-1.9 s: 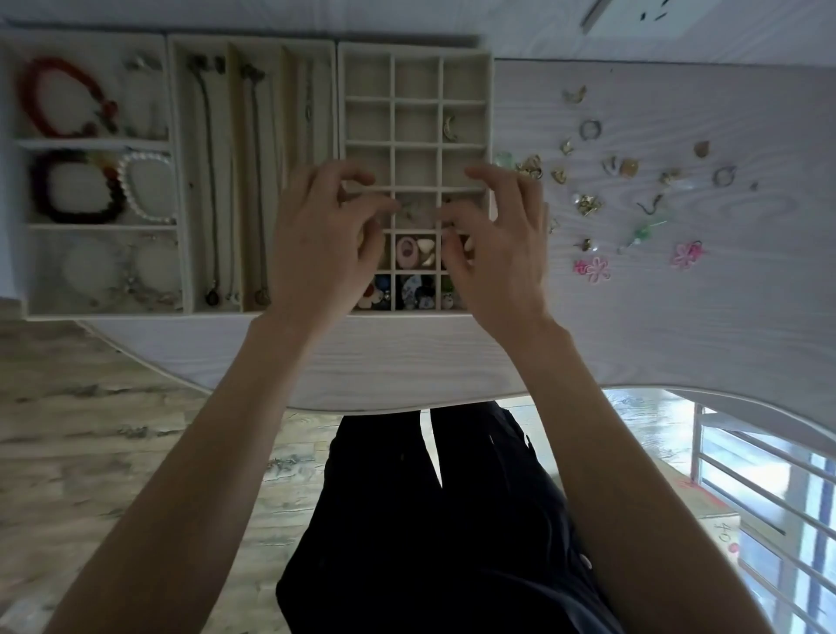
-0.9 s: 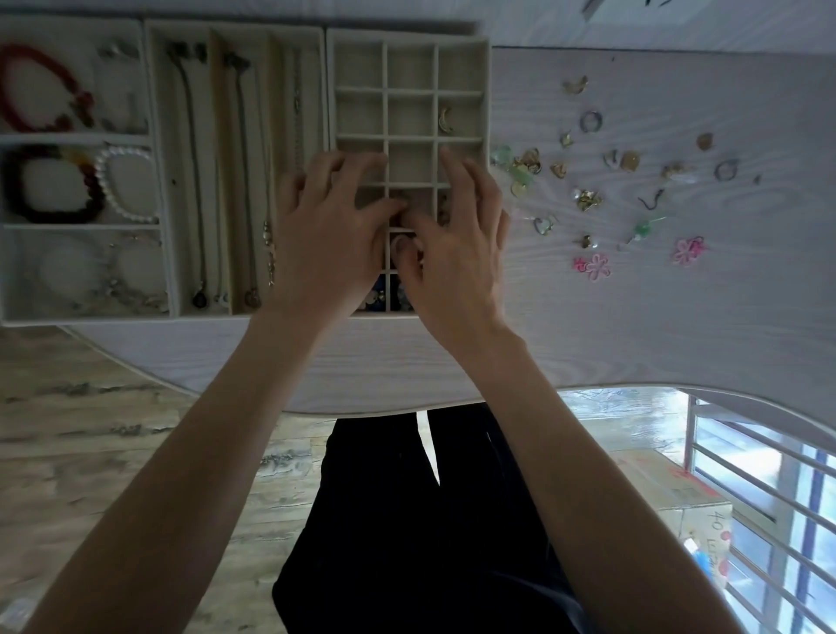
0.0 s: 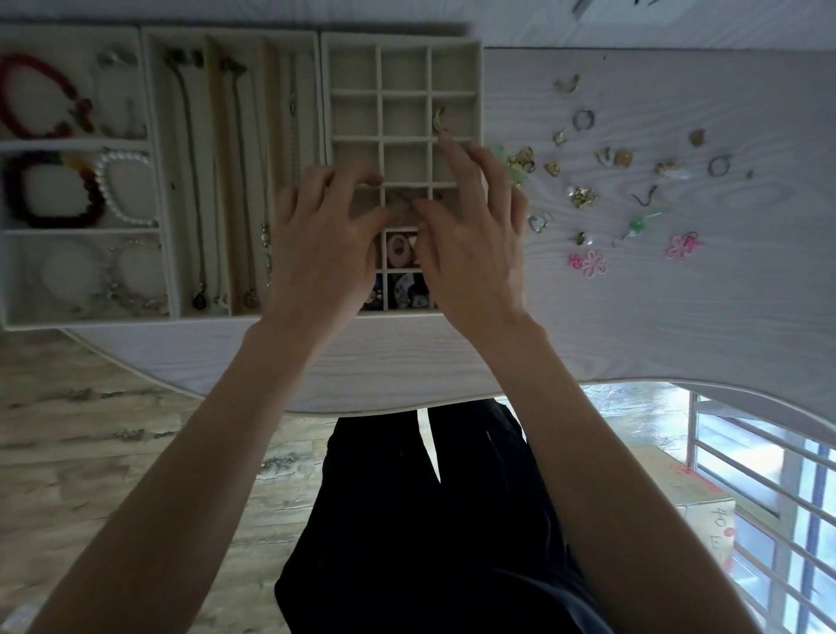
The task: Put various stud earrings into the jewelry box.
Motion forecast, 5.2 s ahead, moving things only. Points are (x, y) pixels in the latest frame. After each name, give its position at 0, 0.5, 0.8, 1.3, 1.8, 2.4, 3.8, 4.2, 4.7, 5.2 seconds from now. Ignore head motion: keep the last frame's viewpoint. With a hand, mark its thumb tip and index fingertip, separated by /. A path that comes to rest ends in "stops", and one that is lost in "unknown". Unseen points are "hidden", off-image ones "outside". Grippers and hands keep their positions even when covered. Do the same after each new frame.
small pale translucent earring: hidden hidden hidden hidden (560, 168) (430, 208) (405, 209) stops
left hand: (367, 225)/(391, 203) (475, 228)/(455, 185) (484, 232)/(460, 184) (484, 234)/(463, 186) (505, 225)/(488, 185) (421, 204)/(412, 178) (370, 211)/(381, 201) (372, 211)/(378, 212) (370, 208)/(380, 212) (390, 211)/(402, 213)
right hand: (428, 215)/(419, 212) (587, 237)/(593, 206) (577, 249)/(585, 227) (536, 203)/(531, 204) (572, 162)/(558, 159) (447, 203)/(454, 200) (409, 197)/(413, 186) (425, 192)/(433, 194) (403, 178)/(417, 180) (422, 204)/(436, 217)

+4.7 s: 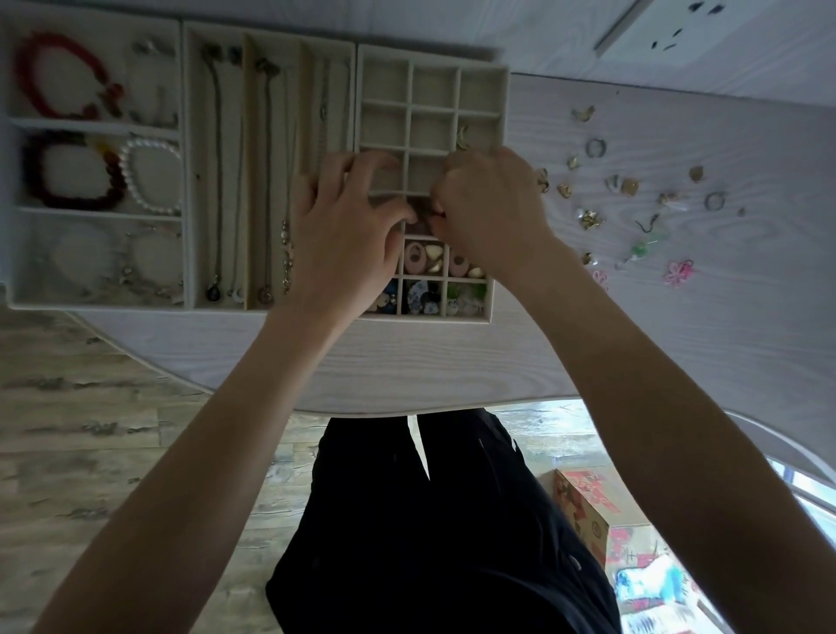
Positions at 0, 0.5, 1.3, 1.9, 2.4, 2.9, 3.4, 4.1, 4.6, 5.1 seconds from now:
left hand: (393, 214)/(399, 219) (412, 219)/(421, 221) (407, 220)/(414, 228) (420, 220)/(426, 235) (419, 219)/(409, 230) (389, 222)/(406, 216) (401, 221)/(423, 221) (395, 220)/(406, 211) (395, 231)/(398, 224) (416, 238)/(425, 220)
right hand: (425, 188)/(437, 191) (442, 214)/(453, 227) (447, 217)/(447, 226) (447, 233)/(440, 236) (441, 236)/(431, 239) (410, 217)/(417, 212) (450, 219)/(459, 223) (452, 237)/(441, 230) (443, 234)/(437, 223) (478, 237)/(468, 217)

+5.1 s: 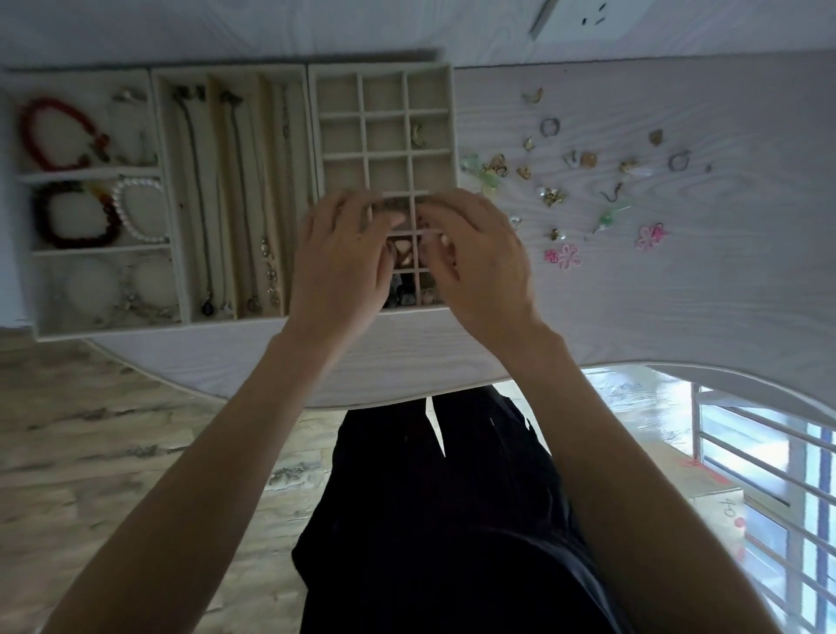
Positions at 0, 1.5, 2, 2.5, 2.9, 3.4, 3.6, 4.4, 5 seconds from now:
green flower earring: (606, 218) (380, 212) (363, 206) (348, 213) (352, 220) (350, 221) (357, 221) stops
green flower earring: (481, 173) (481, 173) (481, 173) (481, 173) (481, 173) (481, 173) (481, 173) (480, 170) (411, 182)
left hand: (379, 235)/(389, 217) (357, 241)/(341, 208) (347, 218)/(335, 207) (328, 222)/(325, 218) (334, 231)/(334, 232) (328, 228)/(329, 224) (327, 232)/(329, 227) (324, 204)/(306, 163) (341, 207)/(326, 165)
right hand: (435, 227)/(426, 210) (388, 212)/(385, 213) (378, 210)/(382, 210) (368, 209)/(365, 209) (366, 208)/(370, 215) (362, 212)/(368, 216) (381, 207)/(367, 205) (496, 162)/(492, 147) (422, 162)/(411, 150)

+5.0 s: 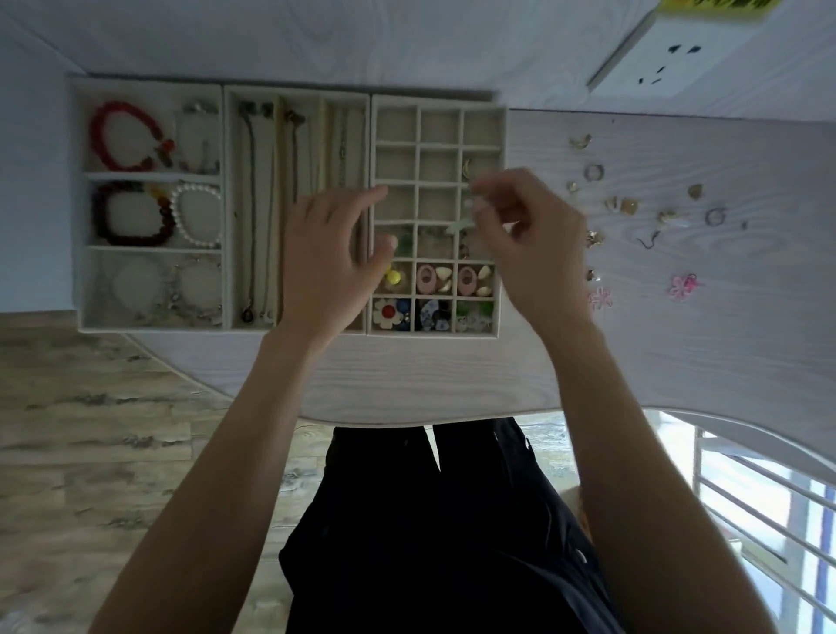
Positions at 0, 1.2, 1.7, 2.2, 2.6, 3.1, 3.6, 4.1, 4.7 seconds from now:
green flower earring: (466, 217) (394, 239) (393, 233) (395, 231) (393, 225) (395, 225) (399, 236) stops
left hand: (392, 232)/(382, 191) (367, 220)/(358, 212) (388, 235)/(380, 226) (385, 228)/(369, 223) (375, 209)/(364, 205) (387, 223)/(382, 212) (392, 226)/(379, 204) (389, 225)/(376, 216) (386, 215)/(373, 211)
right hand: (480, 199)/(471, 187) (446, 223)/(441, 225) (413, 233)/(402, 227) (412, 242)/(410, 233) (413, 231)/(416, 220) (414, 226)/(412, 220) (427, 229)/(422, 225) (417, 238)/(414, 238) (424, 234)/(417, 233)

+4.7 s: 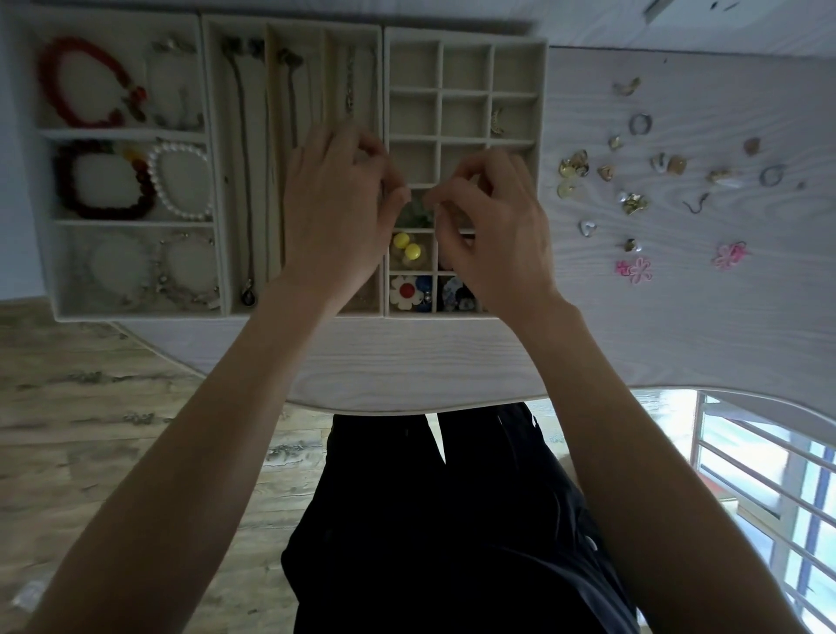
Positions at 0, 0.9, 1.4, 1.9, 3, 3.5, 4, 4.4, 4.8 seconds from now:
silver hoop earring: (639, 124) (639, 124) (639, 124) (639, 124) (469, 73) (406, 68) (422, 73) stops
left hand: (403, 178)/(387, 173) (399, 187)/(385, 168) (392, 197)/(384, 174) (593, 205)/(607, 169) (367, 139)/(337, 83) (398, 150)/(380, 82) (399, 154)/(379, 84) (399, 150)/(381, 81) (490, 176)/(479, 120)
right hand: (448, 201)/(440, 199) (428, 216)/(428, 214) (461, 216)/(446, 206) (654, 246)/(643, 222) (468, 67)/(466, 52) (456, 65)/(439, 60) (444, 77)/(436, 73) (442, 78)/(436, 75) (570, 171)/(549, 161)

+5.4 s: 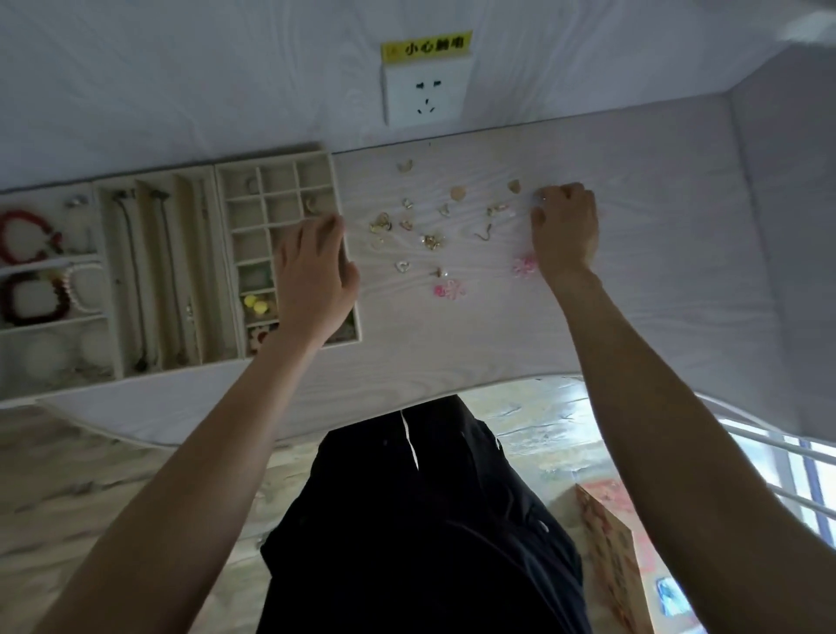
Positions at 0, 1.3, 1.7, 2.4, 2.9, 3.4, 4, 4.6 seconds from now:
silver hoop earring: (542, 199) (237, 179) (235, 187) (245, 188) (235, 188) stops
left hand: (346, 264)/(336, 226) (222, 222)/(212, 197) (225, 215)/(222, 198) (233, 200)/(226, 195) (231, 211)/(226, 205) (224, 204)/(230, 193) (327, 260)/(318, 233) (351, 282)/(338, 243)
right hand: (545, 205)/(544, 190) (252, 201)/(235, 166) (272, 198)/(264, 186) (276, 202)/(274, 195) (238, 188)/(251, 187) (248, 188)/(249, 182) (393, 243)/(379, 231) (468, 197)/(452, 181)

